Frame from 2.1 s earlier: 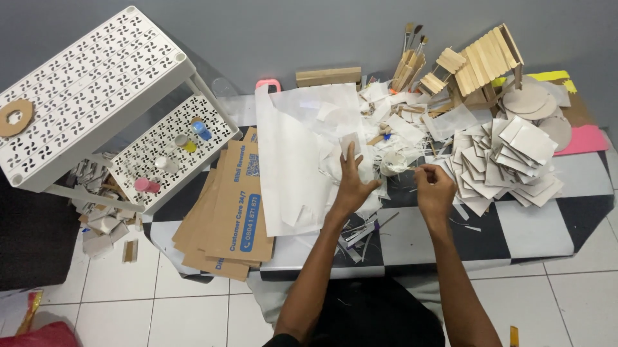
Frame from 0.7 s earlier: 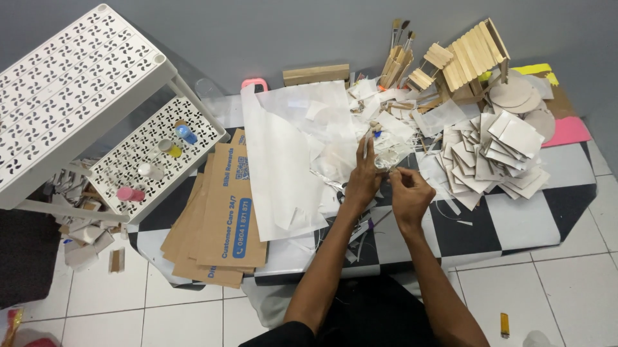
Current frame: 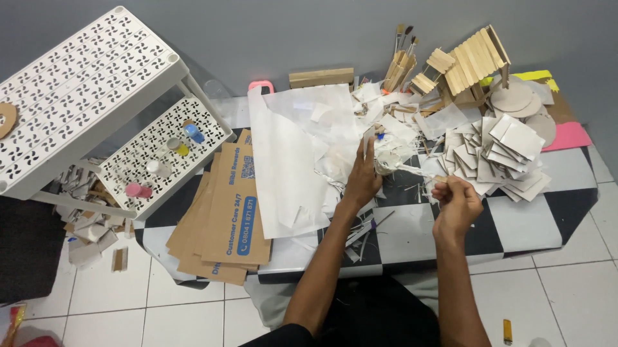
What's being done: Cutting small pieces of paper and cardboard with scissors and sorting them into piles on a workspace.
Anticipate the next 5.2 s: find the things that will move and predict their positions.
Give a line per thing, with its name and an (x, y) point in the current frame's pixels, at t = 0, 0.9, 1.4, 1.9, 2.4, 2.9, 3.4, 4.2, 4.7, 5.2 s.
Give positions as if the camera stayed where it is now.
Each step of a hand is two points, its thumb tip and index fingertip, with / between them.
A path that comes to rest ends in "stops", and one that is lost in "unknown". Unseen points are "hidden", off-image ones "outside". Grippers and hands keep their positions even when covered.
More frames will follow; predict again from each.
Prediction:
small grey cardboard rectangle: (368, 143) (327, 164) (336, 170) (346, 176) (344, 178) (328, 173) (323, 174) (323, 166) (323, 168) (335, 160)
thin glue-covered stick: (423, 173) (370, 169) (381, 166) (380, 162) (383, 164) (381, 180) (374, 189) (364, 185) (363, 184) (405, 170)
left hand: (377, 170)/(372, 137) (339, 174)/(310, 151) (340, 176)/(313, 153) (352, 185)/(338, 161) (349, 186)/(339, 163) (330, 180)/(317, 164) (325, 179)/(310, 167) (322, 179)/(310, 170) (321, 179)/(310, 171) (335, 170)/(333, 163)
right hand: (451, 180)/(449, 178) (394, 184)/(394, 176) (404, 179)/(404, 171) (404, 171)/(401, 162) (409, 173)/(406, 164) (410, 183)/(406, 175) (399, 190)/(392, 185) (389, 193)/(386, 185) (390, 192)/(387, 184) (420, 177)/(416, 173)

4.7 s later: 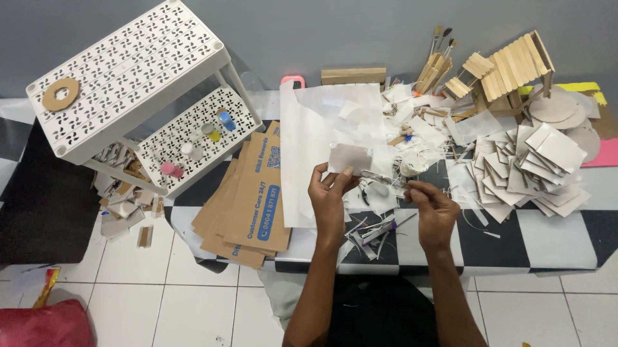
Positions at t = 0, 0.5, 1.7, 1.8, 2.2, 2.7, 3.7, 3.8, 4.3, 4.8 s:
small grey cardboard rectangle: (350, 160) (362, 155) (393, 136) (393, 136) (395, 137) (385, 131) (380, 152) (379, 152) (373, 149) (377, 146)
thin glue-covered stick: (387, 180) (432, 171) (421, 170) (424, 171) (425, 171) (463, 171) (420, 171) (421, 170) (408, 178) (400, 178)
left hand: (347, 170)/(337, 163) (361, 164)/(359, 157) (408, 176)/(394, 137) (407, 176)/(394, 137) (407, 175)/(397, 137) (409, 167)/(388, 132) (387, 163)/(359, 146) (384, 161)/(361, 146) (370, 158)/(367, 151) (373, 161)/(369, 155)
right hand: (415, 191)/(412, 182) (447, 178)/(444, 174) (437, 172)/(433, 169) (440, 173)/(436, 170) (441, 173)/(437, 170) (494, 186)/(489, 181) (450, 187)/(449, 179) (451, 186)/(451, 178) (440, 189)/(438, 180) (428, 190)/(425, 180)

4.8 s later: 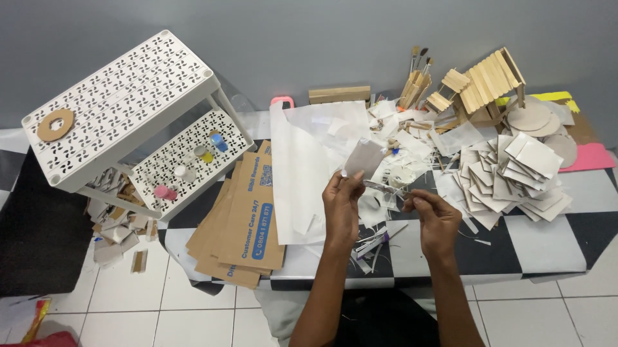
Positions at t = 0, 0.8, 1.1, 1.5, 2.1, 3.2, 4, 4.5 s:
small grey cardboard rectangle: (364, 159) (355, 173) (355, 169) (352, 164) (356, 167) (357, 165) (352, 165) (337, 166)
thin glue-covered stick: (389, 189) (397, 189) (393, 194) (384, 194) (388, 194) (397, 187) (422, 173) (414, 175)
left hand: (361, 174)/(358, 168) (359, 183)/(358, 170) (356, 179)/(354, 169) (354, 178)/(350, 176) (359, 181)/(356, 178) (363, 180)/(360, 176) (358, 178)/(355, 174) (342, 178)/(339, 171)
right hand: (417, 199)/(414, 190) (426, 197)/(422, 188) (424, 200)/(419, 192) (416, 201)/(411, 193) (421, 199)/(417, 190) (431, 193)/(425, 187) (456, 185)/(449, 180) (426, 177)/(424, 177)

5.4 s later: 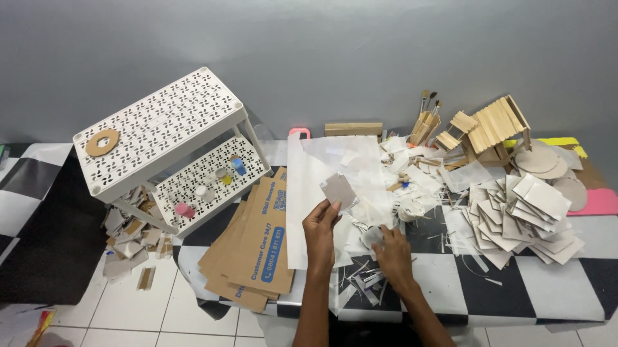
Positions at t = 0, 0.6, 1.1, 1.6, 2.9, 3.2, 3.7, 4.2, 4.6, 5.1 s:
small grey cardboard rectangle: (338, 192) (335, 193) (333, 194) (333, 193) (357, 201) (357, 206) (360, 213) (360, 215) (361, 214) (362, 187)
small translucent white paper piece: (372, 236) (364, 226) (357, 224) (366, 202) (358, 194) (357, 201) (361, 211) (360, 214) (360, 213) (361, 185)
left hand: (337, 205)/(337, 197) (334, 204)/(332, 196) (331, 205)/(329, 197) (333, 205)/(329, 197) (352, 211)/(351, 203) (350, 204)/(351, 202) (355, 204)/(355, 199) (353, 203)/(354, 200) (352, 201)/(354, 198) (361, 205)/(349, 191)
right hand: (375, 245)/(381, 227) (365, 222)/(375, 216) (359, 223)/(361, 220) (372, 200)/(373, 201) (362, 200)/(372, 185) (360, 206)/(368, 189) (370, 198)/(368, 197) (370, 200)/(368, 200) (371, 198)/(369, 198) (371, 203)/(372, 196)

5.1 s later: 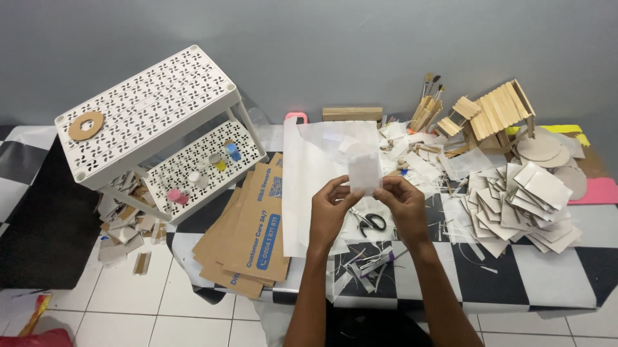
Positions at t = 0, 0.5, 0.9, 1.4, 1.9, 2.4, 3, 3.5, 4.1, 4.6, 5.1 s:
small grey cardboard rectangle: (364, 174) (365, 175) (364, 180) (372, 191) (371, 187) (363, 176) (369, 186) (341, 172) (334, 152) (341, 162) (350, 164)
small translucent white paper piece: (364, 173) (365, 173) (364, 180) (372, 191) (371, 187) (363, 174) (369, 186) (341, 170) (334, 150) (341, 160) (350, 162)
black-handled scissors: (366, 220) (366, 220) (366, 220) (366, 220) (366, 220) (366, 220) (366, 220) (361, 216) (361, 218) (372, 200) (368, 200)
left hand: (363, 194)/(350, 178) (363, 195)/(354, 185) (360, 190)/(355, 182) (368, 196)/(363, 189) (365, 198)/(357, 180) (359, 193)/(339, 168) (365, 197)/(362, 186) (349, 187)/(336, 173) (345, 164)/(334, 152) (354, 176)/(342, 164) (362, 180)/(351, 169)
right hand: (373, 191)/(375, 183) (373, 192)/(375, 183) (368, 196)/(369, 187) (383, 174)/(382, 174) (382, 176)/(380, 171) (371, 194)/(379, 168) (383, 170)/(381, 166) (367, 227)/(368, 216) (365, 233)/(362, 224) (368, 232)/(363, 208) (361, 232)/(361, 206)

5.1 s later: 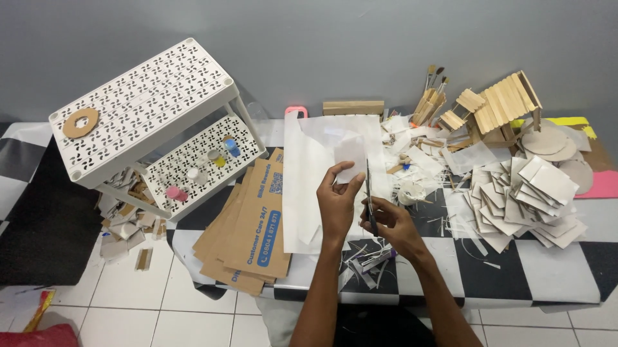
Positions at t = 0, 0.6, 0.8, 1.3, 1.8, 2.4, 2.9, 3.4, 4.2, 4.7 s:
small grey cardboard rectangle: (351, 160) (355, 165) (357, 167) (360, 170) (363, 174) (356, 172) (348, 171) (363, 179) (335, 172) (338, 171)
small translucent white paper piece: (351, 158) (355, 163) (357, 165) (360, 168) (363, 172) (356, 170) (348, 170) (363, 179) (335, 172) (338, 171)
black-handled scissors: (369, 197) (372, 196) (373, 195) (375, 193) (377, 190) (387, 187) (393, 171) (403, 156) (391, 179) (365, 204)
left hand: (363, 177)/(352, 165) (368, 180)/(357, 168) (370, 182)/(359, 169) (372, 187)/(363, 172) (374, 192)/(366, 176) (365, 190)/(351, 174) (348, 193)/(345, 180) (360, 202)/(366, 194) (352, 183)/(337, 170) (357, 184)/(339, 171)
right hand: (362, 229)/(362, 202) (364, 226)/(364, 203) (365, 223)/(365, 202) (365, 218)/(366, 200) (367, 214)/(368, 196) (374, 207)/(377, 195) (379, 196)/(379, 181) (377, 178)/(387, 164) (377, 206)/(379, 178) (358, 236)/(357, 208)

